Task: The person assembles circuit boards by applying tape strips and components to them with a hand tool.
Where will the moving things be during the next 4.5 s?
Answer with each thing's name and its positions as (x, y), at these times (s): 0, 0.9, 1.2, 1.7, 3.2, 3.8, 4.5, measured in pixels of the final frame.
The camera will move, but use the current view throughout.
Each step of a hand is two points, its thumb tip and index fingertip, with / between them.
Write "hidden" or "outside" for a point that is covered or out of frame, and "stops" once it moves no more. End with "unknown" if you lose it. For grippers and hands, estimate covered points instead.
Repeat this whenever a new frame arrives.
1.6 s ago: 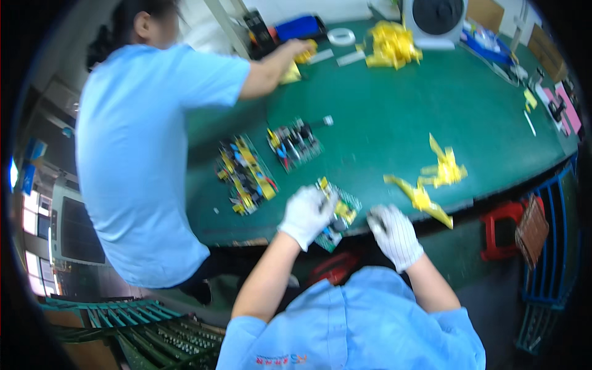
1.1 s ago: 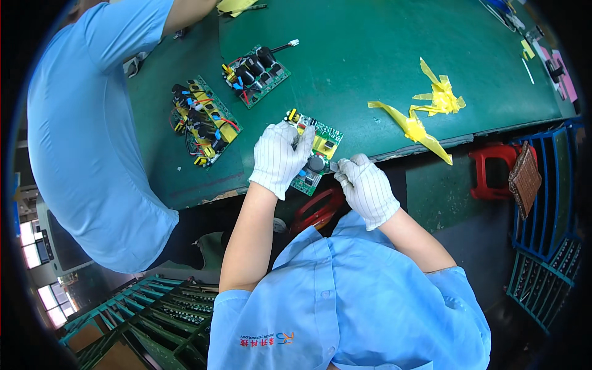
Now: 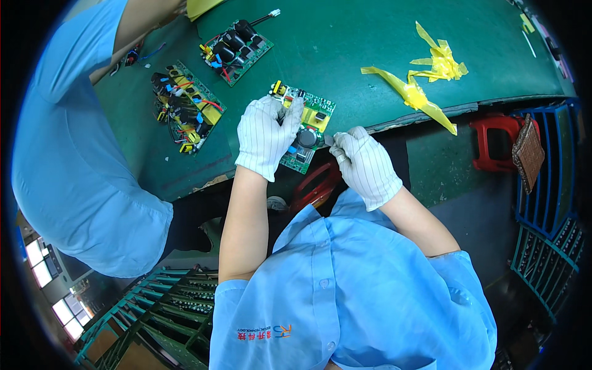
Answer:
short yellow tape strip: (314, 118) (314, 118) (314, 118) (313, 118) (296, 116) (294, 115) (492, 54)
left hand: (298, 102)/(280, 117) (300, 103)/(281, 117) (304, 103)/(284, 118) (300, 104)/(282, 119) (278, 96)/(270, 95) (274, 98)/(268, 95) (301, 138)/(297, 118)
right hand: (337, 150)/(339, 141) (336, 148)/(339, 142) (338, 141)/(336, 125) (337, 142)/(327, 124) (321, 131)/(310, 117) (314, 133)/(301, 124) (499, 97)/(498, 76)

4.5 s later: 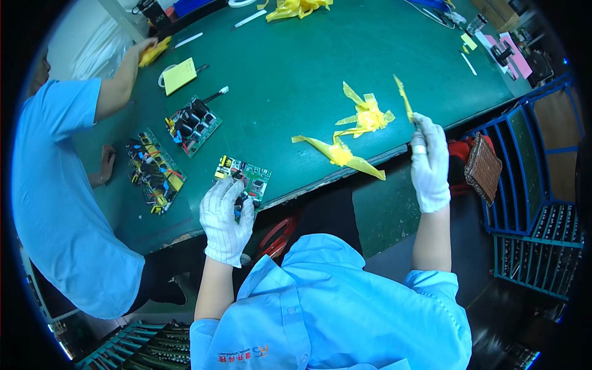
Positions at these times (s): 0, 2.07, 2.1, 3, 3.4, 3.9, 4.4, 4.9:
long twisted yellow tape strip: (339, 154) (341, 152) (340, 152) (325, 132) (378, 54) hidden hidden hidden
left hand: (245, 201)/(240, 185) (261, 200)/(253, 186) (262, 200)/(253, 185) (263, 200)/(253, 187) (261, 200)/(252, 187) stops
right hand: (418, 135)/(415, 116) (353, 171)/(364, 150) (352, 171)/(363, 150) (360, 143)/(355, 129) (402, 84)/(400, 67) (396, 136)/(396, 121) (355, 172)/(360, 169) (356, 164)/(355, 152)

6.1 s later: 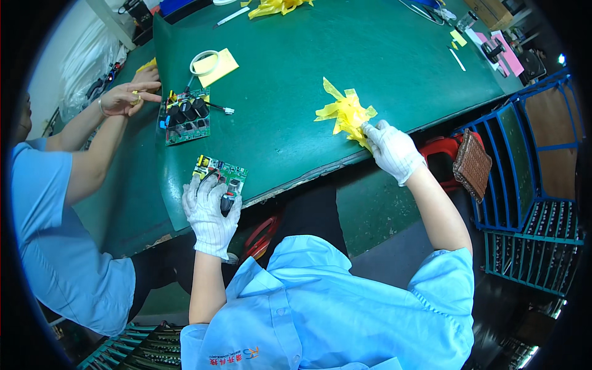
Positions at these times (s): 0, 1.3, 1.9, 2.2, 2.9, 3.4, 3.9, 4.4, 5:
green circuit board with capacitors: (218, 182) (198, 192) (187, 201) (175, 212) (167, 228) (170, 229) (173, 227) (172, 230) (186, 230)
small metal blade: hidden (317, 188) (281, 200) hidden hidden hidden hidden hidden hidden
left hand: (232, 199)/(225, 187) (237, 202)/(224, 180) (228, 223)/(214, 204) (235, 217)/(206, 197) (241, 212)/(217, 190) (244, 206)/(220, 184) (242, 205)/(221, 187) (243, 205)/(222, 188) (256, 210)/(240, 191)
right hand: (373, 141)/(366, 130) (321, 195)/(324, 183) (285, 211)/(287, 195) (289, 196)/(291, 180) (317, 147)/(319, 133) (322, 142)/(323, 131) (318, 152)/(317, 140) (306, 168)/(303, 156) (305, 173)/(304, 160)

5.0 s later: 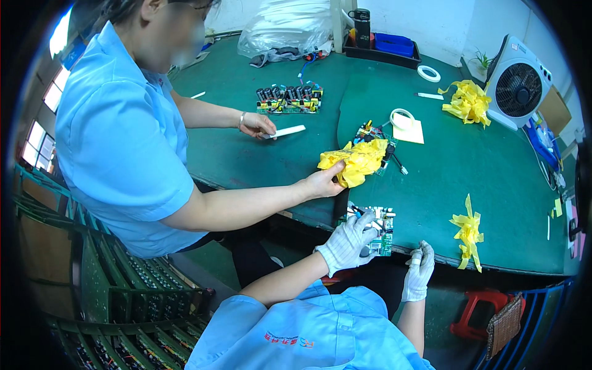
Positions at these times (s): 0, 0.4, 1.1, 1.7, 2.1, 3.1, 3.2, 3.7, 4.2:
green circuit board with capacitors: (371, 230) (397, 214) (429, 193) stops
green rubber mat with black underside: (439, 179) (439, 179) (439, 179) (439, 179) (437, 165) (417, 168) (414, 168) (416, 175) (419, 180)
left hand: (372, 252)/(375, 231) (398, 240)/(396, 216) (443, 218)/(444, 192) (312, 227)/(307, 206) (319, 220)/(322, 208) (354, 112)/(352, 110) (359, 112)/(358, 110) (363, 127)/(362, 125) (353, 114)/(352, 111)
right hand: (417, 251)/(421, 242) (422, 252)/(434, 243) (437, 264)/(449, 256) (415, 252)/(426, 242) (427, 252)/(437, 241) (479, 266)/(486, 258) (475, 267)/(483, 258) (463, 268)/(470, 260) (449, 280)/(457, 274)

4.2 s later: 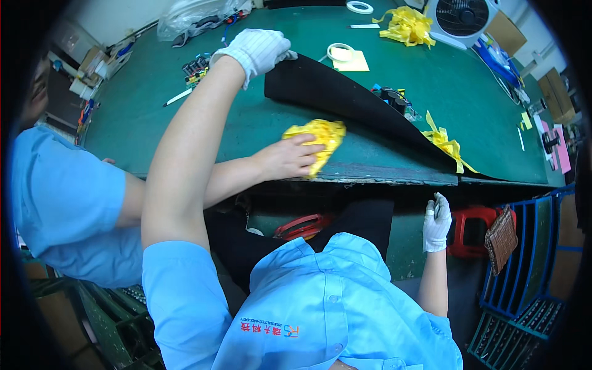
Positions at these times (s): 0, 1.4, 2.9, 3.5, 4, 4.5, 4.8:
green rubber mat with black underside: (370, 106) (390, 111) (380, 104) (375, 106) (393, 98) (393, 111) (411, 108)
left hand: (280, 53)/(279, 52) (304, 27)/(286, 23) (303, 31)/(285, 26) (302, 46)/(282, 40) (270, 110)/(259, 108) (262, 169)/(269, 158) (301, 185)/(302, 176)
right hand: (431, 202)/(438, 194) (439, 214)/(444, 208) (442, 219)/(447, 212) (440, 216)/(445, 210) (431, 211)/(437, 203) (413, 200)/(418, 192) (396, 198)/(402, 190)

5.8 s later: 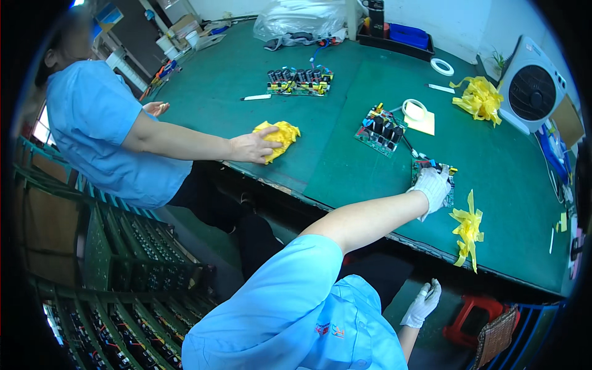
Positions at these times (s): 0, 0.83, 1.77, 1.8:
green circuit board with capacitors: (433, 182) (362, 193) stops
left hand: (439, 197)/(439, 181) (350, 178)/(355, 181) (337, 191)/(355, 193) (338, 191)/(355, 192)
right hand: (427, 284)/(433, 278) (407, 265)/(417, 257) (350, 219)/(355, 209) (350, 220)/(355, 209)

